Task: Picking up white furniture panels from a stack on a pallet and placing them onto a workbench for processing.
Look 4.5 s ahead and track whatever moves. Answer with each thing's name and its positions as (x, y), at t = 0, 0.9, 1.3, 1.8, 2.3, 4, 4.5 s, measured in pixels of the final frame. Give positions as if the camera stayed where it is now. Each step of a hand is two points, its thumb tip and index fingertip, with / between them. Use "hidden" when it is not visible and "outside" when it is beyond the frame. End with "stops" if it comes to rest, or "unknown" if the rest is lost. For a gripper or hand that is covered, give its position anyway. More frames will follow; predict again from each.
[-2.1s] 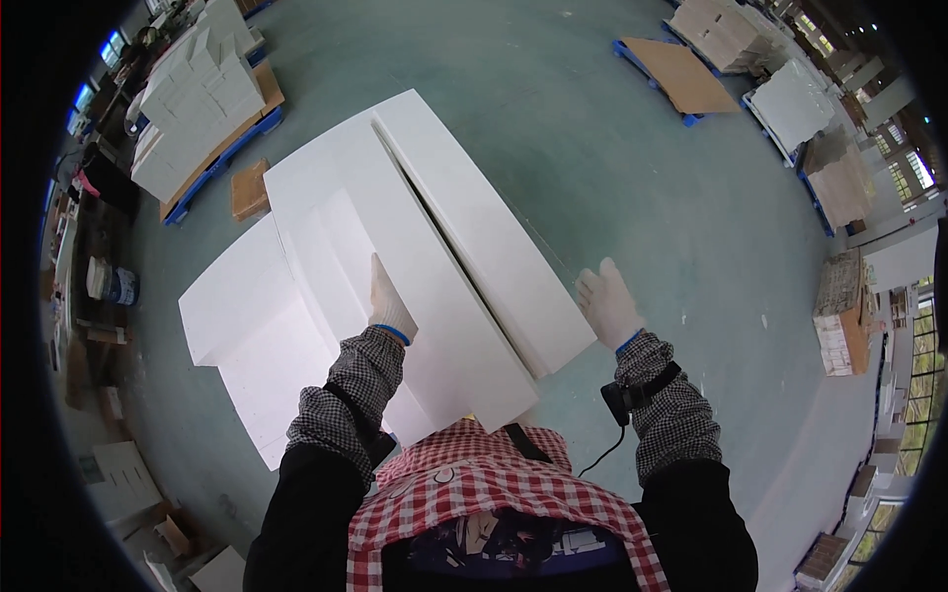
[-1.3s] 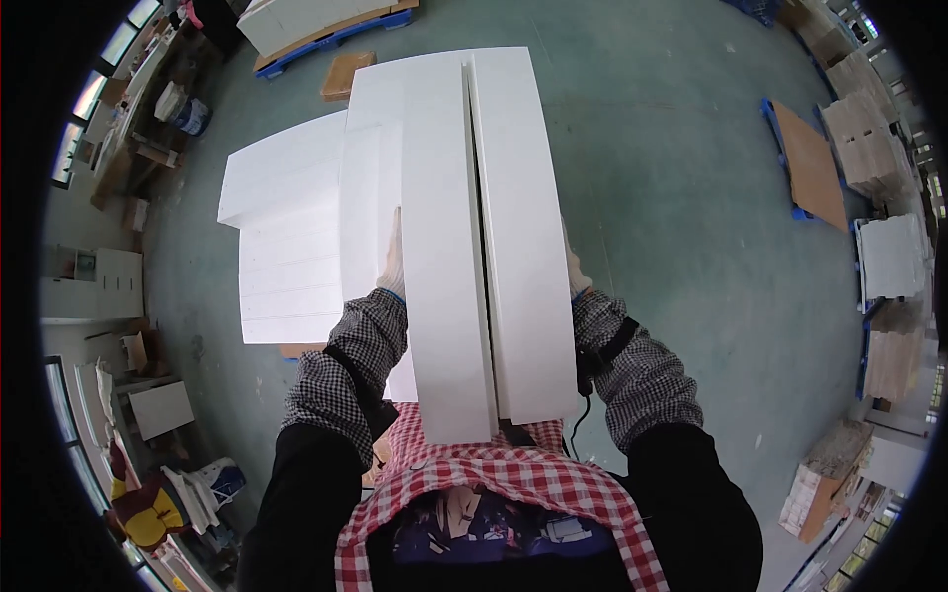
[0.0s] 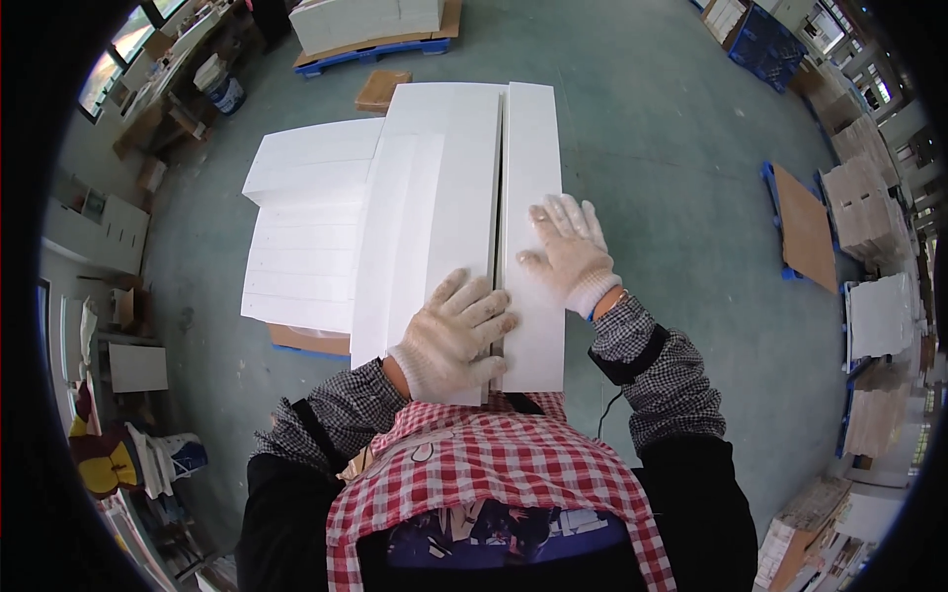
stack of long white panels: (465, 237) (445, 249) (453, 253) (453, 253) (453, 253) hidden hidden
stack of long white panels: (533, 234) (510, 241) (518, 238) (518, 238) (518, 238) hidden hidden
left hand: (501, 363)/(509, 317) (409, 247)/(420, 257) (311, 344)/(340, 336) (320, 475)/(336, 487) (330, 482)/(348, 495) (464, 584)/(462, 583) outside
right hand: (525, 250)/(537, 205) (572, 223)/(544, 223) (585, 308)/(573, 309) (562, 322)/(540, 312) (530, 333)/(532, 311) (330, 527)/(337, 513) (277, 557)/(278, 550)

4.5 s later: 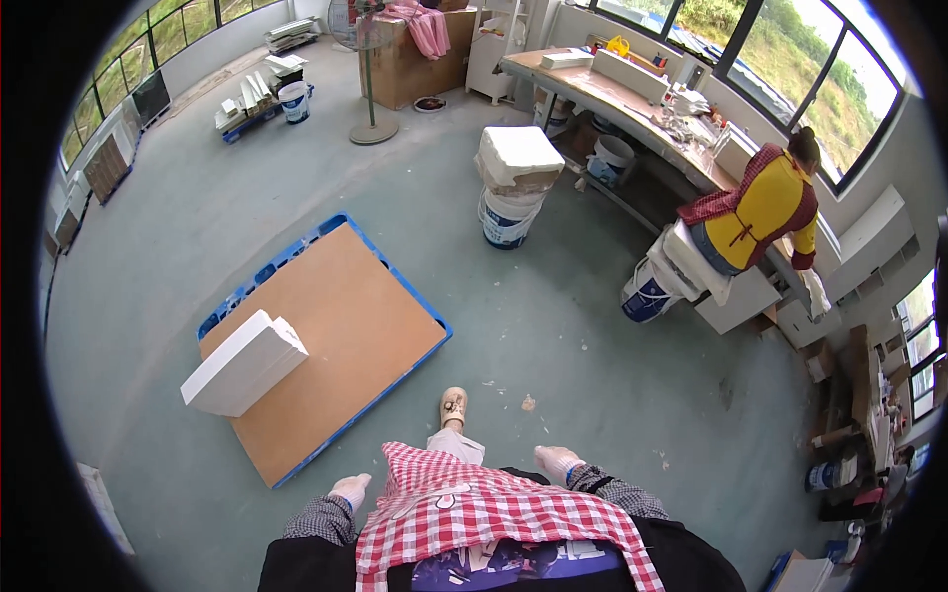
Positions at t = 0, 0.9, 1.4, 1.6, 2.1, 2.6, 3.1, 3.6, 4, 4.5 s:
thin bundle of narrow white panels: (566, 59) (566, 59) (566, 59) (566, 59) (566, 59) (566, 59) (569, 57) (561, 49) (548, 51) (522, 52)
left hand: (367, 478)/(365, 481) (414, 254)/(411, 262) (389, 178)/(387, 186) (370, 139)/(367, 148) (411, 102)/(409, 108) (514, 60)/(517, 68) (555, 66)/(555, 76) (547, 59)/(544, 68) (546, 63)/(546, 74) (536, 59)/(540, 70)
right hand: (539, 460)/(542, 460) (559, 234)/(560, 240) (494, 144)/(494, 153) (485, 119)/(485, 122) (516, 64)/(513, 68) (566, 77)/(570, 82) (564, 73)/(562, 83) (551, 63)/(549, 72) (526, 56)/(527, 69) (483, 61)/(495, 76)

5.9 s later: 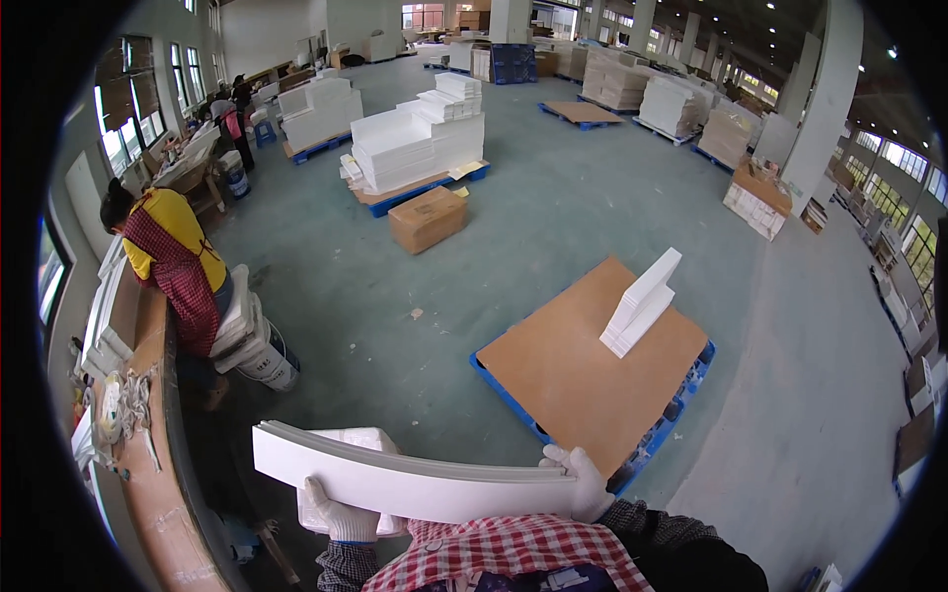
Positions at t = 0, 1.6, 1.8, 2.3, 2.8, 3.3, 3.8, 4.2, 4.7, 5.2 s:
thin bundle of narrow white panels: (407, 482) (428, 134) (439, 114) (461, 93) (462, 88) (450, 91) stops
left hand: (303, 479)/(335, 451) (397, 139)/(405, 145) (428, 119)/(434, 124) (455, 97)/(457, 101) (456, 91)/(458, 96) (446, 93)/(448, 99) (444, 97)/(443, 105) (445, 97)/(442, 104) (445, 98)/(441, 106) (455, 150)/(452, 156)
right hand: (574, 446)/(559, 461) (478, 153)/(481, 157) (477, 133)/(482, 137) (492, 111)/(494, 115) (481, 102)/(480, 108) (464, 103)/(462, 107) (460, 104)/(459, 109) (459, 102)/(458, 109) (465, 110)/(466, 113) (500, 127)/(502, 131)

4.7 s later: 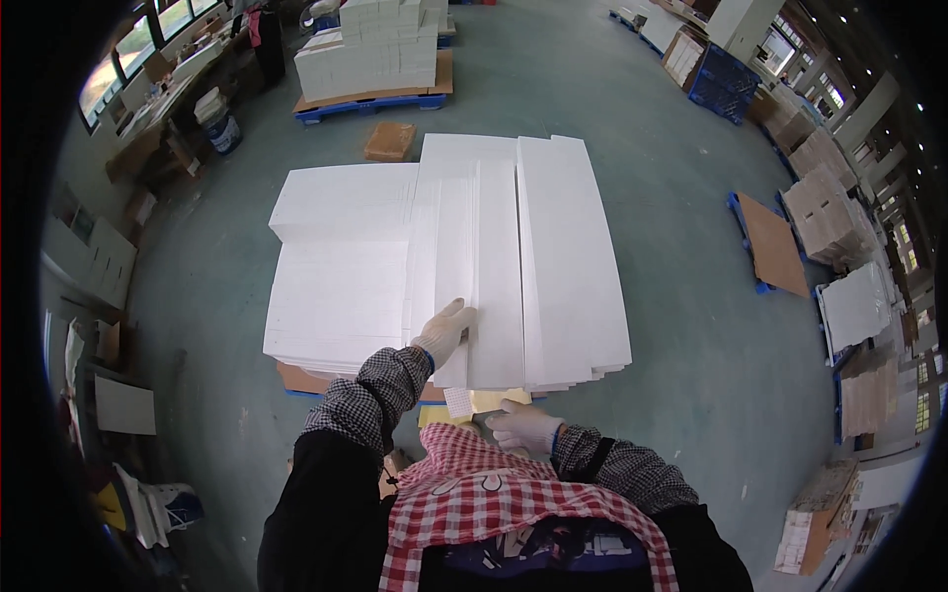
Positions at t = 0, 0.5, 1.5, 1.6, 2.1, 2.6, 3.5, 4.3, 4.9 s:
left hand: (471, 312)/(460, 306) (382, 530)/(378, 524) outside outside outside outside outside outside outside
right hand: (495, 418)/(497, 417) (578, 447)/(586, 434) (394, 568)/(396, 562) (380, 567)/(379, 561) outside (233, 578)/(235, 576) outside outside outside

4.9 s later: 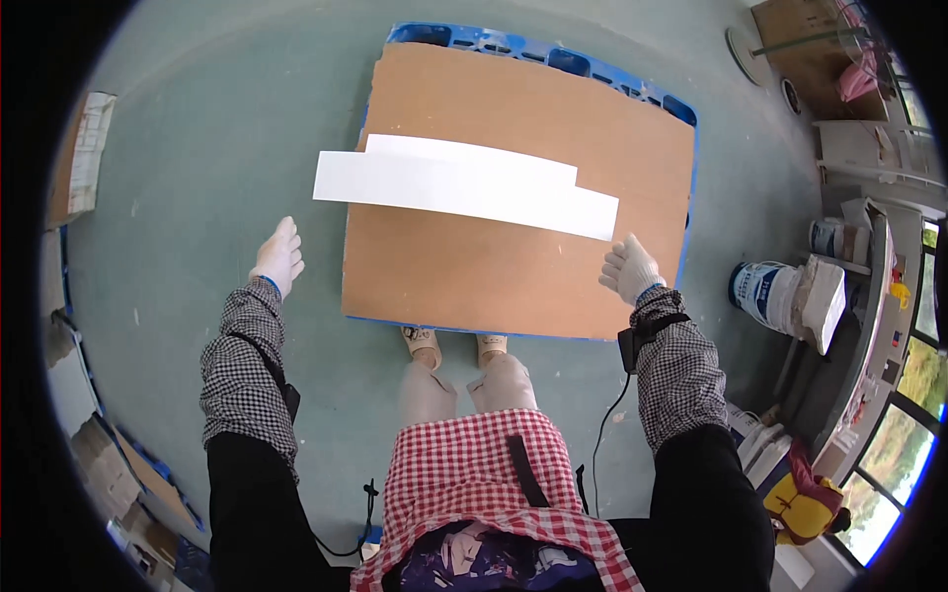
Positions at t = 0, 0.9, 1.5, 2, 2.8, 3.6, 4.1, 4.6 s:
tall stack of narrow white panels: (467, 189) (485, 233) (482, 242) (519, 373) (643, 523) (777, 475) (823, 421) (855, 375)
left hand: (288, 218)/(293, 230) (345, 247)/(344, 233) (344, 191)/(363, 204) (336, 263)/(375, 280) (706, 420)/(688, 401) (837, 383)/(828, 383) (864, 348)/(859, 348) (879, 319)/(871, 323)
right hand: (633, 240)/(614, 253) (631, 208)/(608, 211) (622, 211)/(609, 218) (669, 352)/(633, 343) (662, 548)/(651, 552) (753, 533)/(746, 522) (809, 469)/(805, 463) (843, 416)/(850, 410)

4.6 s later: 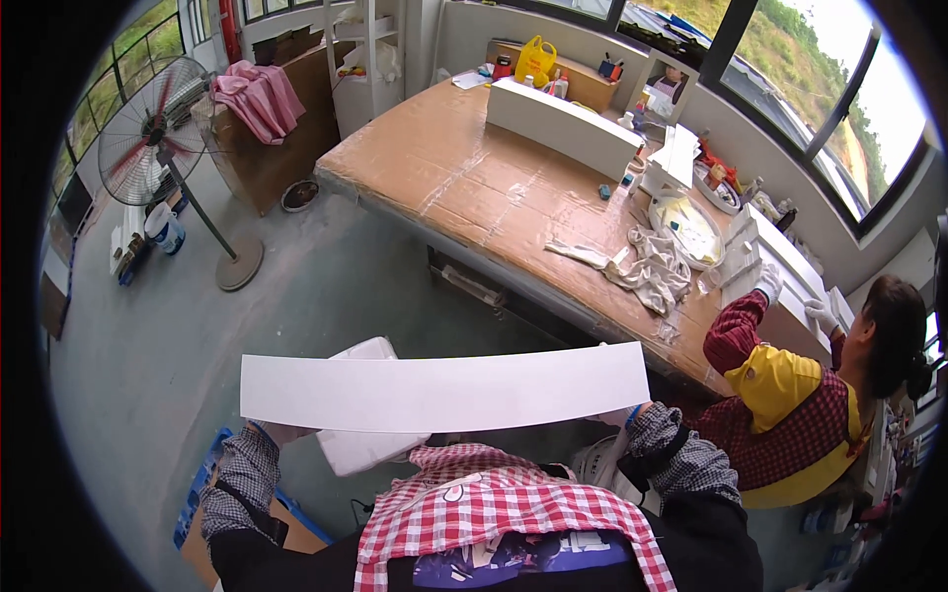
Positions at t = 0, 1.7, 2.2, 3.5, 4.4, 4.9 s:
tall stack of narrow white panels: (444, 394) (519, 129) (518, 119) (551, 123) stops
left hand: (287, 375)/(309, 382) (433, 133)/(434, 129) (430, 116)/(423, 118) (476, 109)/(477, 123) (331, 257)/(341, 263) (473, 555)/(486, 555)
right hand: (574, 397)/(570, 368) (589, 195)/(596, 197) (610, 179)/(608, 190) (598, 189)/(591, 193) (563, 169)/(561, 176) (432, 301)/(434, 310)

